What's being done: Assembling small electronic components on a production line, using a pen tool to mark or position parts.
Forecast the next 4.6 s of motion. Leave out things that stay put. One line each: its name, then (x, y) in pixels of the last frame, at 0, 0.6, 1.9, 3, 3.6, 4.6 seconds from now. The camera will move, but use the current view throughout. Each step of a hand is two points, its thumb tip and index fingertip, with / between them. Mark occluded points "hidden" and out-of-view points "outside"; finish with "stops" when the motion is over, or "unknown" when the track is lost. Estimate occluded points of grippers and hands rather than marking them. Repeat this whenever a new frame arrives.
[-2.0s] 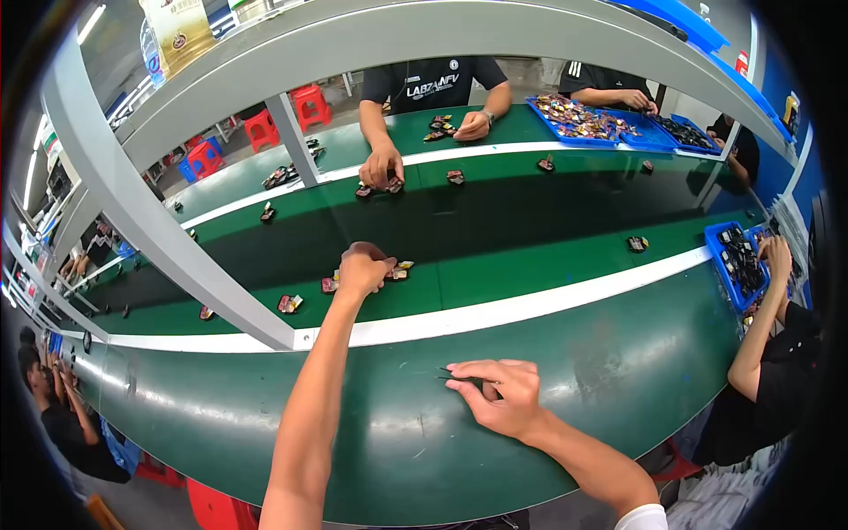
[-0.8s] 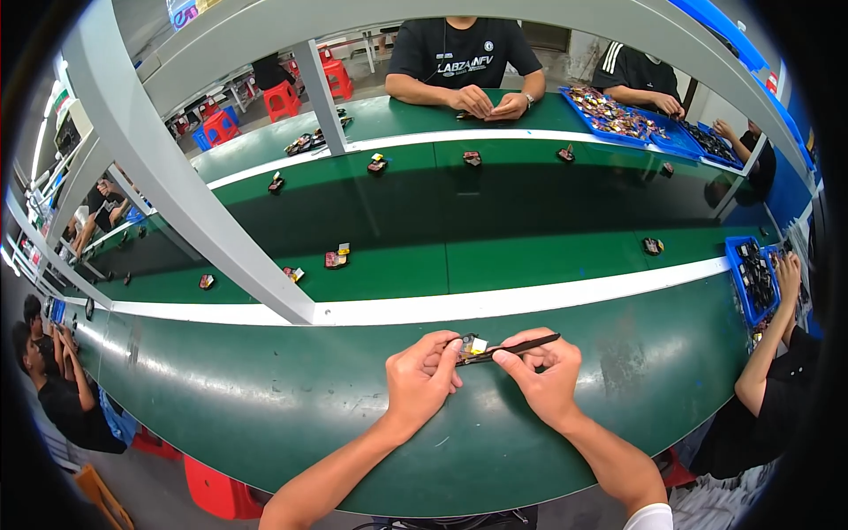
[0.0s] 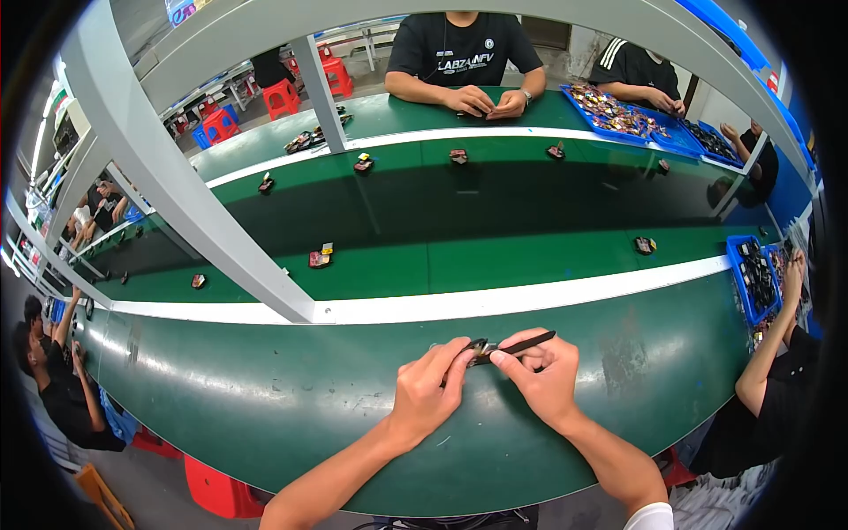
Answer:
black tweezers: (517, 347) (513, 351) (530, 336) (554, 328) (564, 323) (573, 333)
small black module with battery: (477, 351) (475, 350) (491, 346) (517, 340) (524, 335) (540, 324)
left hand: (465, 352)/(464, 339) (463, 352)/(462, 339) (474, 355)/(474, 342) (502, 351)/(502, 336) (507, 334)/(508, 324) (520, 317)/(524, 317)
right hand: (498, 354)/(506, 343) (497, 356)/(504, 347) (509, 345)/(513, 339) (534, 335)/(539, 329) (545, 333)/(550, 325) (555, 336)/(562, 330)

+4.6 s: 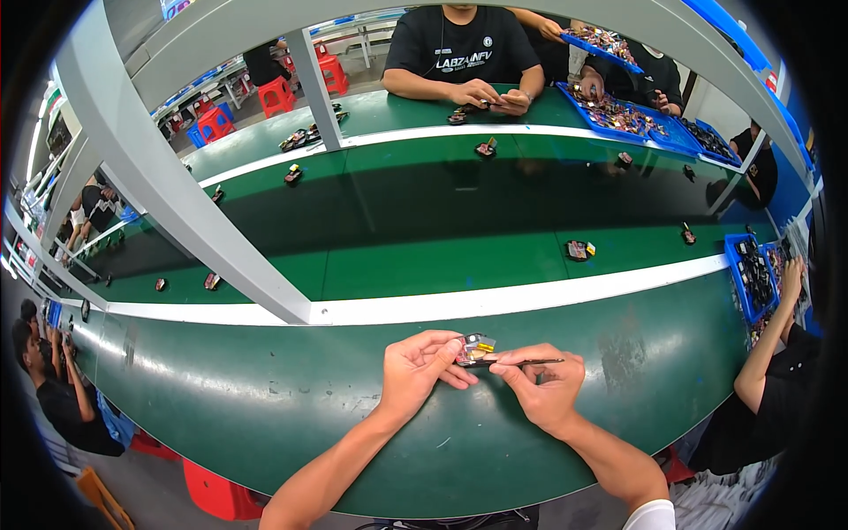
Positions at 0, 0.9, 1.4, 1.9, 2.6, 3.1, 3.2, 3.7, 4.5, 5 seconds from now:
black tweezers: (517, 362) (534, 344) (540, 352) (546, 362) (557, 351) (550, 349) (551, 350) (554, 346) (582, 322) (581, 318)
small black module with battery: (477, 350) (498, 339) (509, 342) (526, 341) (533, 325) (436, 251) (415, 236) stops
small black module with battery: (579, 250) (579, 250) (579, 250) (579, 250) (579, 250) (579, 250) (579, 250) (570, 247) (567, 323) (571, 321)
left hand: (457, 341)/(467, 338) (477, 338)/(481, 331) (485, 337)/(491, 334) (501, 339)/(503, 332) (489, 313)/(490, 311) (480, 217)/(473, 219) (525, 231)/(513, 237) (528, 239)/(521, 247) (528, 318)/(524, 317) (532, 320)/(530, 316)
right hand: (496, 363)/(504, 358) (518, 349)/(526, 340) (521, 357)/(528, 352) (532, 360)/(535, 361) (540, 347)/(547, 345) (538, 348)/(547, 344) (539, 349)/(547, 346) (542, 349)/(550, 342) (564, 327)/(571, 321) (565, 324)/(570, 316)

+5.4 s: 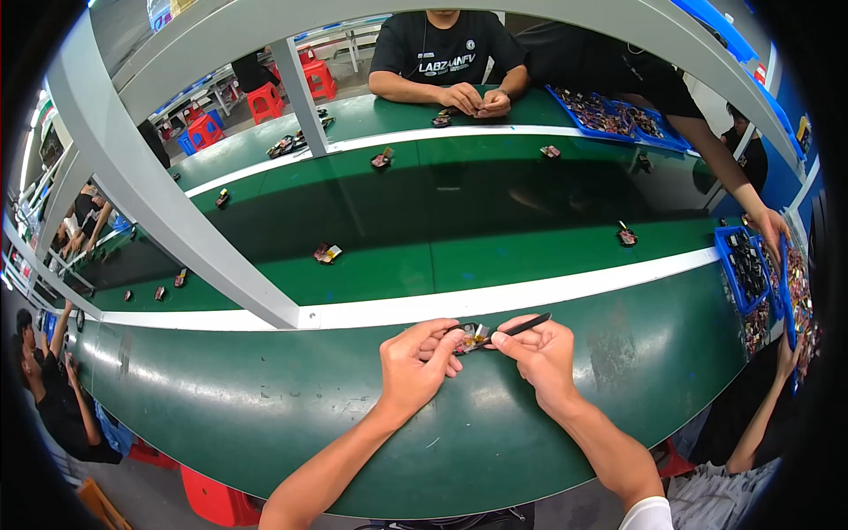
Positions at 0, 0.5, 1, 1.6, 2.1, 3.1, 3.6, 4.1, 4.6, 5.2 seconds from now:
black tweezers: (517, 330) (521, 329) (524, 331) (524, 338) (529, 337) (545, 337) (554, 333) (565, 332) (568, 344) (577, 321)
small black module with battery: (472, 338) (477, 336) (481, 339) (489, 336) (494, 332) (524, 326) (538, 322) (553, 316) (561, 316) (505, 239)
left hand: (459, 335)/(457, 324) (461, 337)/(460, 322) (463, 333)/(471, 323) (468, 328)/(477, 322) (473, 325)/(481, 320) unknown
right hand: (498, 336)/(502, 330) (502, 334)/(506, 328) (502, 340)/(509, 330) (504, 342)/(512, 336) (508, 340)/(516, 334) (528, 342)/(536, 333) (538, 337)/(545, 330) (547, 334)/(554, 330) (552, 339)/(555, 340) (562, 323)/(572, 319)

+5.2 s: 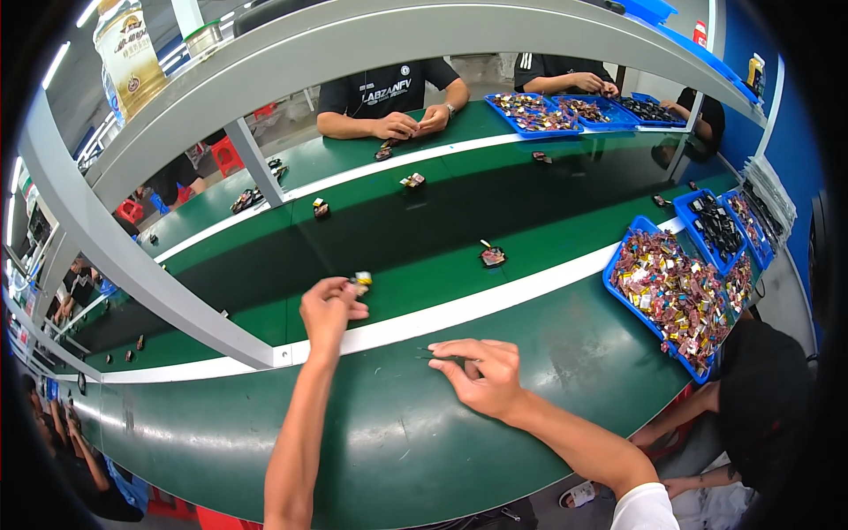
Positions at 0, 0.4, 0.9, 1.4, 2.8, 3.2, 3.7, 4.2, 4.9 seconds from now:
black tweezers: (453, 355) (448, 369) (443, 374) (458, 356) (461, 360) (460, 358) (457, 370) stops
small black module with battery: (358, 284) (215, 321) stops
small black module with battery: (493, 256) (493, 256) (475, 273) (390, 365) (396, 380) (393, 379) (398, 378) stops
left hand: (349, 289)/(349, 285) (400, 259)/(392, 258) (465, 269)/(454, 277) (385, 355)/(384, 357) (409, 376)/(407, 371) (404, 374)/(406, 367) (404, 375)/(413, 365) stops
right hand: (437, 359)/(443, 354) (433, 369)/(437, 364) (432, 375)/(436, 368) (442, 364)/(449, 356) (443, 371)/(448, 364) stops

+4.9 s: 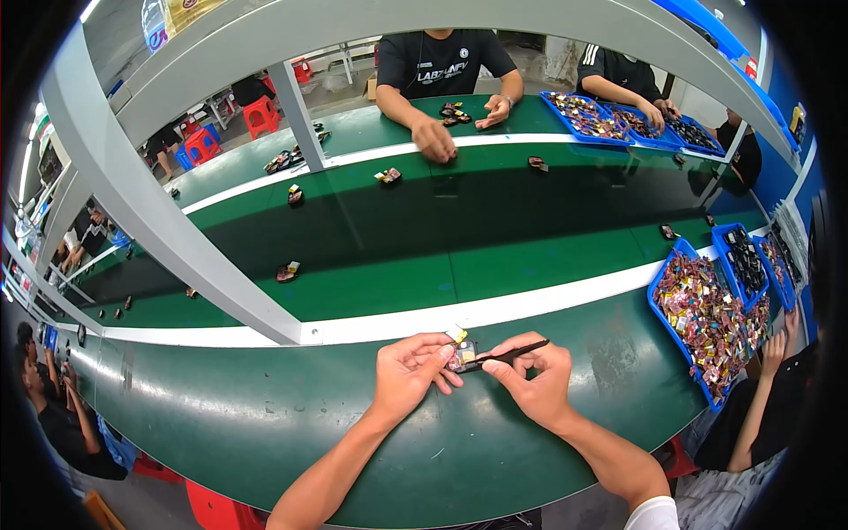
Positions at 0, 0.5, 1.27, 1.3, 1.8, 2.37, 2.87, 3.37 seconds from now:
black tweezers: (509, 354) (504, 361) (497, 376) (497, 376) (494, 380) (490, 386) (488, 387) (494, 367)
small black module with battery: (461, 354) (462, 353) (465, 358) (465, 358) (467, 356) (469, 354) (470, 358) (409, 274)
left hand: (449, 349)/(454, 339) (450, 350)/(457, 340) (463, 360)/(461, 345) (463, 361)/(461, 346) (454, 354)/(454, 343) (456, 353)/(454, 343) (456, 354)/(455, 344) (391, 271)/(385, 274)
right hand: (489, 360)/(497, 352) (485, 366)/(497, 373) (479, 375)/(482, 375) (478, 376)/(481, 375) (477, 379)/(481, 378) (475, 382)/(474, 383) (474, 382)/(474, 380) (477, 365)/(486, 362)

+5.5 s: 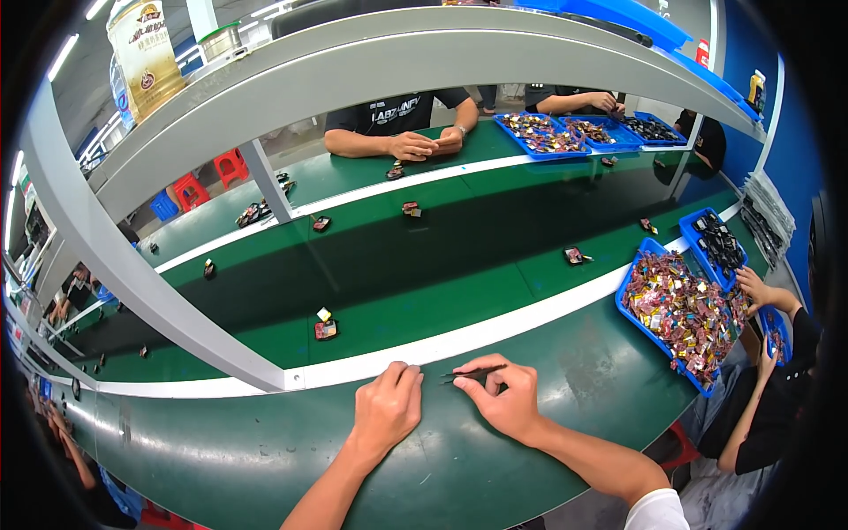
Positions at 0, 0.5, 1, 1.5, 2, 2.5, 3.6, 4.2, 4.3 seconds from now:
small black module with battery: (574, 256) (574, 256) (574, 256) (574, 256) (574, 256) (574, 256) (514, 286) (407, 388) (406, 389)
left hand: (417, 378)/(417, 374) outside outside outside outside outside (517, 276)/(509, 278) (399, 378)/(397, 383) (400, 381)/(398, 385)
right hand: (462, 379)/(469, 374) (464, 371)/(468, 362) (458, 377)/(463, 367) (454, 388)/(459, 382) (453, 391)/(458, 382) (444, 389)/(450, 380) (449, 387)/(455, 378) (464, 378)/(469, 371) (469, 375)/(474, 368)

